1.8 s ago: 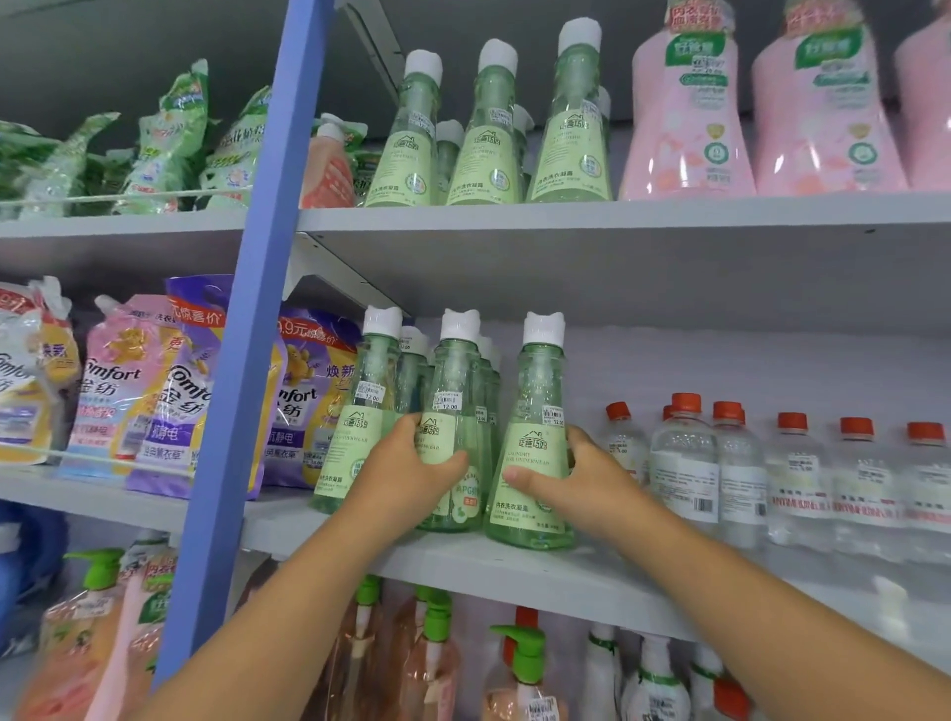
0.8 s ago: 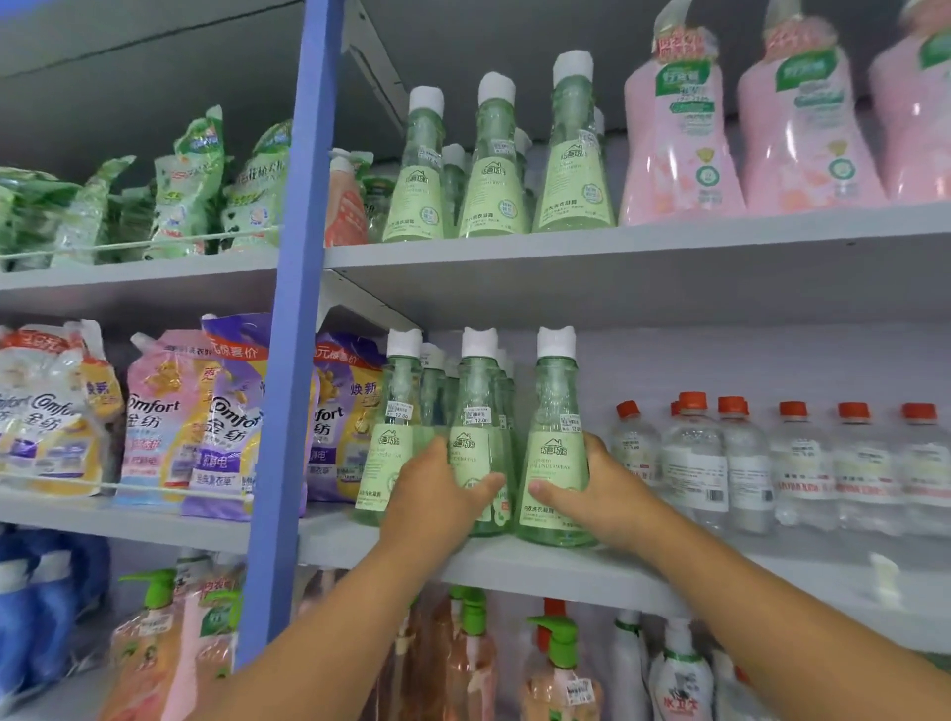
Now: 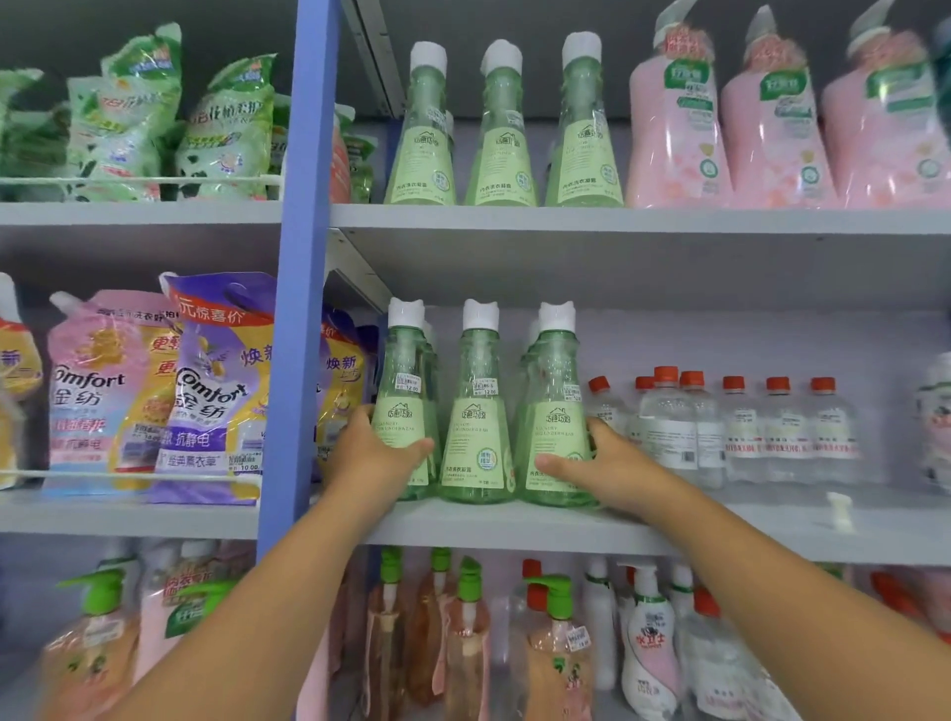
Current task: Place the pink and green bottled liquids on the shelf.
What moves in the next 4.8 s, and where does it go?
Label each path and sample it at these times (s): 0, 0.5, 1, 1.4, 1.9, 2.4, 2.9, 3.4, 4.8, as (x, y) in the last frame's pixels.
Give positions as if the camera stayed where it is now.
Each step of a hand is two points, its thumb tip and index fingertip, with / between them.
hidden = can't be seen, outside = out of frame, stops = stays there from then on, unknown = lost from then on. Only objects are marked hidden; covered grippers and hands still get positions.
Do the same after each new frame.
peach bottle with green pump: (467, 647) (467, 647) (467, 647) (484, 662) (562, 661) (559, 671) (597, 673) stops
peach bottle with green pump: (559, 662) (559, 662) (559, 662) (573, 671) (644, 672) (672, 680) stops
peach bottle with green pump: (385, 639) (385, 639) (385, 639) (385, 639) (385, 639) (385, 639) (385, 639) (402, 622) (423, 609)
peach bottle with green pump: (432, 627) (432, 627) (432, 627) (432, 627) (432, 627) (432, 627) (432, 627) (472, 619) (477, 609)
left hand: (431, 438)/(383, 410) (429, 431)/(386, 403) (477, 682)/(432, 641) (499, 698)/(482, 663) (567, 695)/(566, 668) outside (419, 639)/(368, 625) (428, 656)/(385, 652) (426, 648)/(396, 618)
right hand: (534, 460)/(558, 430) (540, 465)/(566, 433) (540, 719)/(593, 644) (535, 719)/(572, 680) outside/(645, 687) (641, 714)/(688, 667) (455, 644)/(462, 624) (447, 655)/(478, 616) (458, 634)/(489, 596)

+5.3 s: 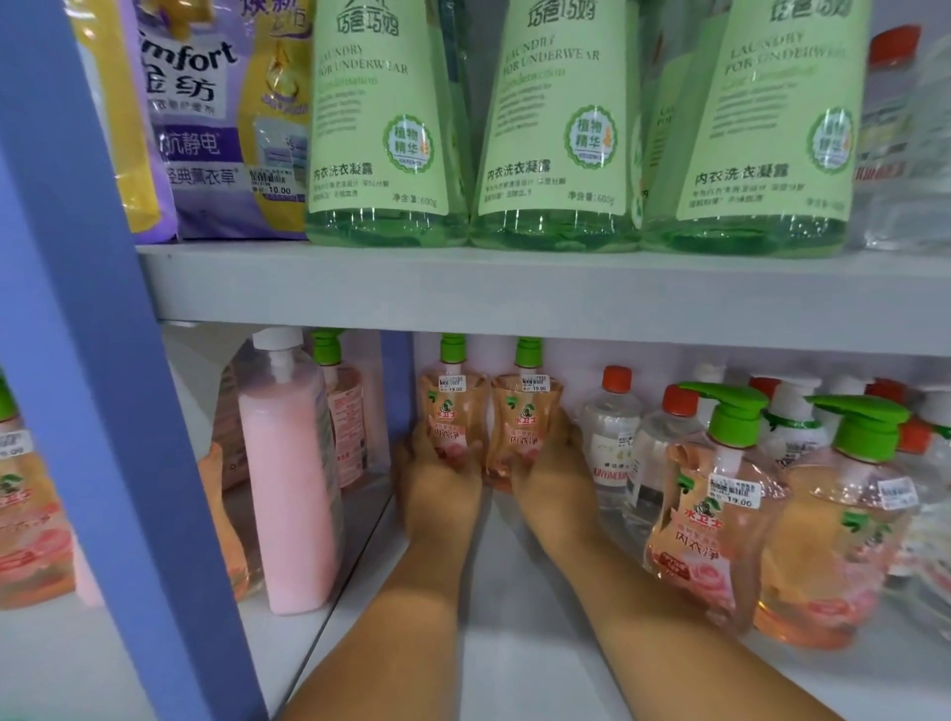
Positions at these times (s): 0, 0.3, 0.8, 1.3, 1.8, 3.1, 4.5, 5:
peach bottle with green pump: (713, 517) (713, 517) (713, 509) (455, 458) (450, 430) (449, 443) stops
peach bottle with green pump: (832, 535) (832, 535) (833, 531) (606, 492) (528, 432) (528, 451) stops
peach bottle with green pump: (452, 412) (451, 417) (488, 430) hidden hidden hidden hidden hidden
peach bottle with green pump: (223, 528) (223, 528) (223, 528) (223, 528) (223, 528) (223, 528) (157, 521) (132, 543)
peach bottle with green pump: (342, 416) (342, 416) (342, 416) (342, 416) (342, 416) (342, 416) (368, 429) (382, 501)
left hand: (474, 446)/(429, 426) (480, 446)/(424, 433) (830, 556)/(701, 450) (517, 493)/(446, 461) (477, 467)/(446, 428) (94, 600)/(43, 567) (215, 569)/(144, 516) (192, 594)/(147, 574)
right hand: (511, 452)/(550, 411) (511, 454)/(556, 412) (826, 556)/(881, 496) (565, 543)/(611, 500) (489, 469)/(555, 438) (363, 434)/(374, 421) (319, 413)/(343, 392) (330, 491)/(418, 404)

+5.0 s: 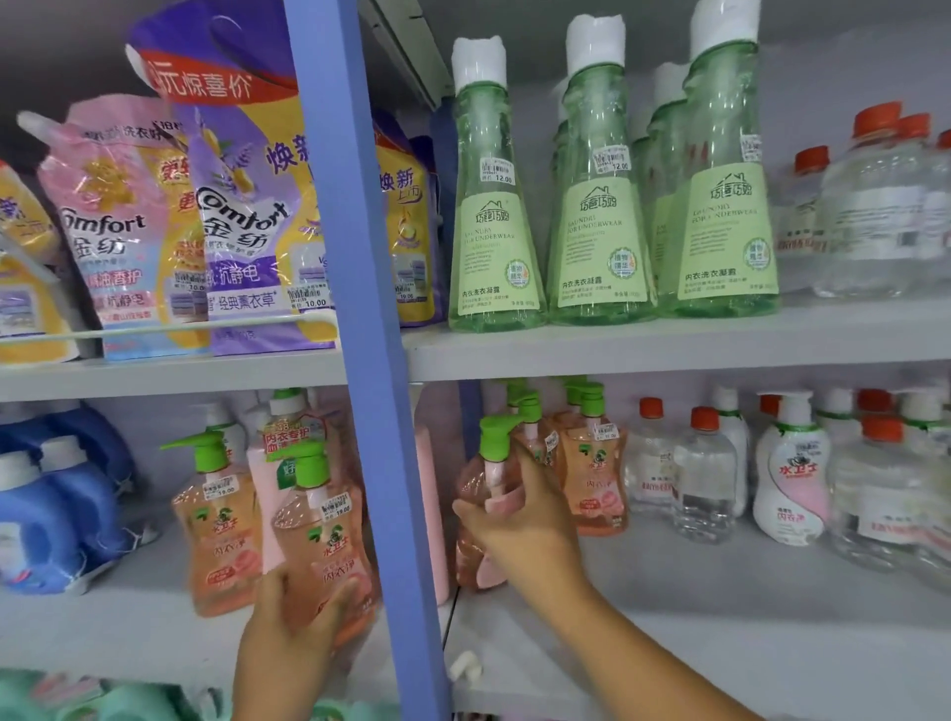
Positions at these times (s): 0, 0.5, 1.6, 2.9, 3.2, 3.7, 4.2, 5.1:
peach bottle with green pump: (322, 547) (463, 650) (520, 485) (529, 485) (529, 485) (529, 485) hidden hidden
peach bottle with green pump: (490, 508) (638, 492) (609, 484) (608, 488) (604, 487) (596, 490) (624, 493) (601, 485)
peach bottle with green pump: (218, 531) (218, 531) (218, 531) (218, 531) (215, 529) (239, 676) (549, 531) (540, 504)
left hand: (362, 585)/(327, 574) outside/(624, 690) (550, 530)/(522, 505) (251, 572)/(176, 575) (254, 549)/(222, 541) outside/(258, 685) (579, 588)/(558, 550) (574, 507)/(513, 477)
right hand: (456, 500)/(506, 435) (597, 509)/(652, 434) (591, 522)/(620, 482) (590, 523)/(627, 481) (568, 522)/(638, 475) (546, 513)/(615, 474) (584, 517)/(618, 489) (579, 500)/(613, 452)

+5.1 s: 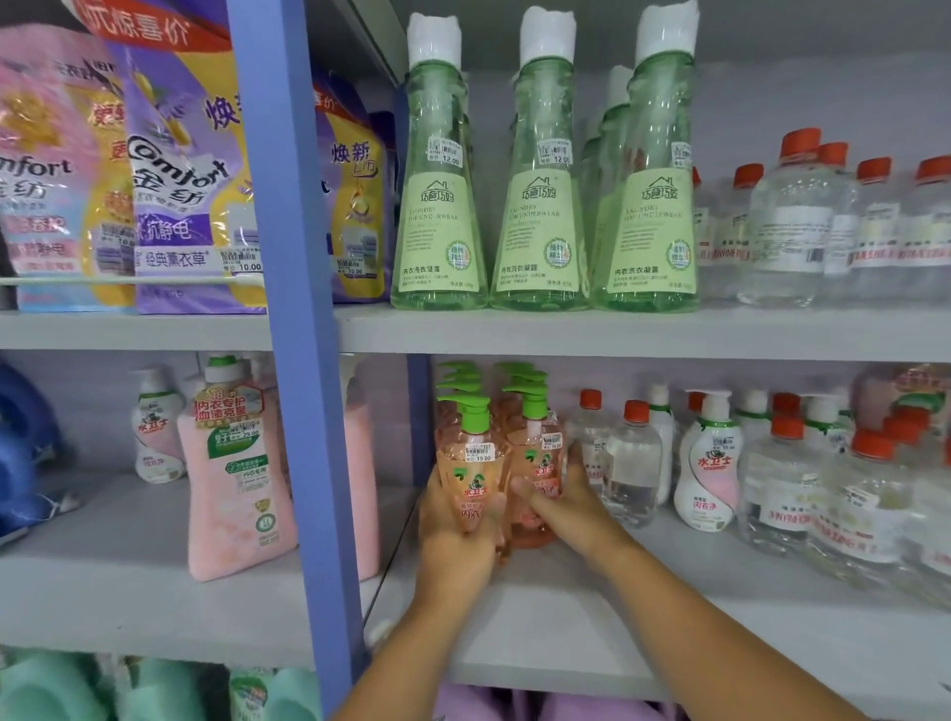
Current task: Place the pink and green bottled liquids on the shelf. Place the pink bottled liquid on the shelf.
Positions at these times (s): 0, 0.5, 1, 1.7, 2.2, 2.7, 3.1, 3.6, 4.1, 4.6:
left hand: (504, 486)/(451, 457) (487, 494)/(465, 463) (486, 490)/(465, 468) (487, 517)/(458, 482) (485, 515)/(450, 472) (488, 511)/(445, 473) (490, 510)/(442, 470) (484, 516)/(457, 483) (511, 518)/(417, 495) outside/(851, 507)
right hand: (513, 481)/(550, 438) (505, 485)/(521, 456) (516, 480)/(549, 448) (465, 390)/(458, 389) (482, 370)/(490, 362) (494, 493)/(544, 462) (512, 503)/(533, 480) (520, 505)/(534, 475) (539, 521)/(564, 496) outside

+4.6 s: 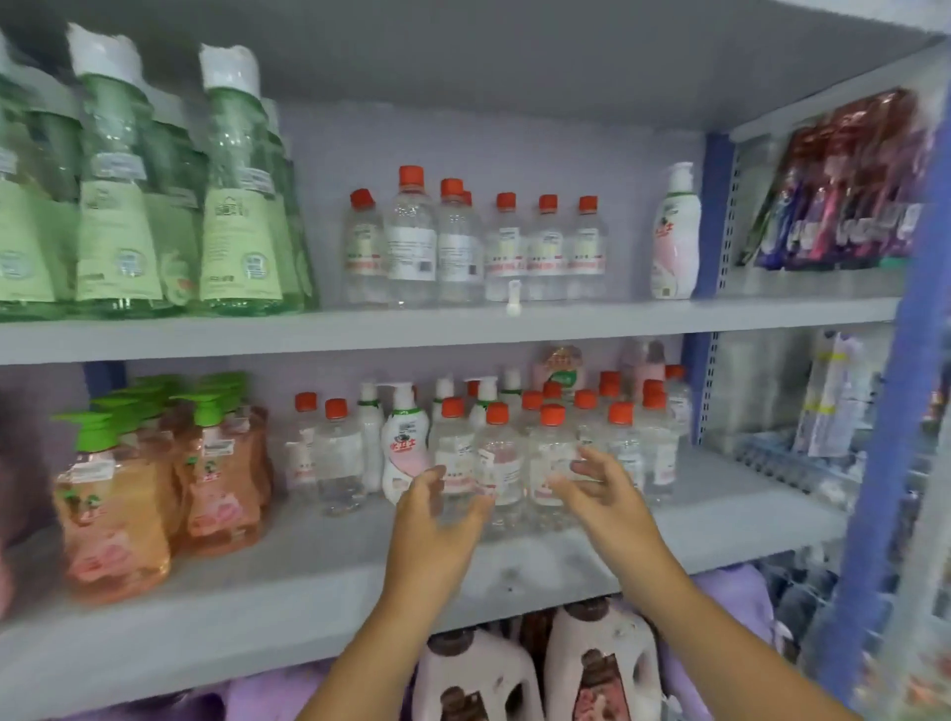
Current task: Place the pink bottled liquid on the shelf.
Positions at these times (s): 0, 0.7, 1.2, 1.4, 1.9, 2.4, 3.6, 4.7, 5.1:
clear bottle with red cap: (551, 468) (661, 453) (500, 489) (408, 498) (315, 470) stops
clear bottle with red cap: (620, 456) (647, 444) (591, 485) (496, 505) (390, 459) (390, 459) (390, 459) hidden hidden
clear bottle with red cap: hidden hidden (553, 456) (553, 456) (553, 456) (529, 463) (343, 499) stops
clear bottle with red cap: (655, 443) (655, 443) (655, 443) (655, 443) (655, 443) (651, 427) (417, 473) stops
clear bottle with red cap: (498, 464) (498, 464) (498, 464) (498, 464) (498, 464) (498, 464) (498, 464) (477, 494) (466, 474)
clear bottle with red cap: hidden hidden hidden hidden (589, 438) (589, 438) (589, 438) (528, 483) (530, 477)
left hand: (491, 492)/(451, 466) (674, 472)/(624, 422) (519, 500)/(470, 459) (435, 507)/(378, 465) (416, 471)/(406, 446) (597, 458)/(531, 425) (479, 473)/(467, 455) (517, 498)/(467, 441) (488, 495)/(437, 467)
right hand: (551, 474)/(574, 443) (640, 458)/(642, 442) (604, 508)/(607, 473) (507, 525)/(506, 484) (522, 469)/(516, 460) (640, 438)/(656, 422) (572, 457)/(572, 436) (530, 517)/(532, 479) (521, 522)/(529, 466)

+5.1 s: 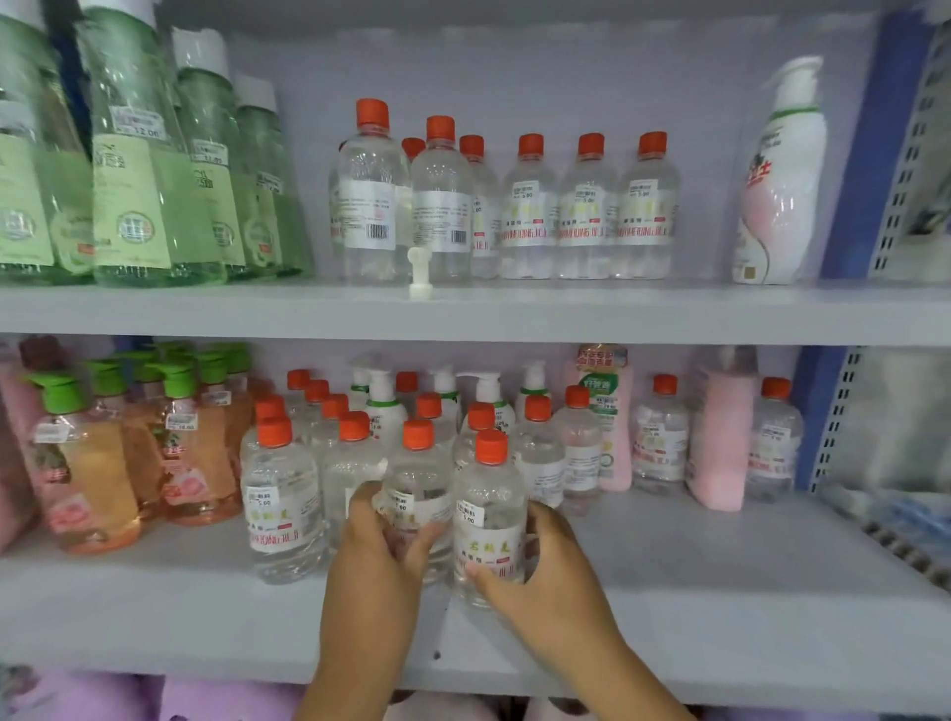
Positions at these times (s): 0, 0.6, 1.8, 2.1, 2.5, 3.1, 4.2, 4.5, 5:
clear bottle with red cap: (418, 495) (467, 474) (467, 474) (467, 474) (467, 474) hidden hidden hidden hidden
clear bottle with red cap: (489, 516) (518, 507) (518, 507) (518, 507) (518, 507) (518, 507) (518, 507) (518, 507) hidden
clear bottle with red cap: (578, 449) (578, 449) (506, 546) (434, 539) (432, 536) (432, 536) (432, 536) (432, 536) hidden
clear bottle with red cap: (773, 439) (773, 439) (639, 493) (579, 495) (577, 489) (577, 489) (577, 489) (577, 489) hidden
pink bottle with white pump: (599, 416) (599, 416) (599, 416) (599, 416) (599, 416) (600, 407) (740, 541) (560, 685) hidden
pink bottle with white pump: (721, 431) (721, 431) (721, 431) (721, 431) (721, 431) (718, 417) (843, 529) (758, 620) outside
left hand: (439, 527)/(385, 480) (642, 497)/(636, 460) (563, 526)/(508, 404) (476, 512)/(440, 422) (716, 501)/(668, 445) (641, 423)/(561, 402) (764, 594)/(702, 530) outside/(532, 656) unknown
right hand: (466, 573)/(504, 498) (669, 495)/(680, 472) (625, 525)/(629, 485) (568, 527)/(574, 483) (695, 445)/(716, 429) (697, 447)/(725, 435) (836, 564)/(851, 523) (759, 694)/(761, 611) outside

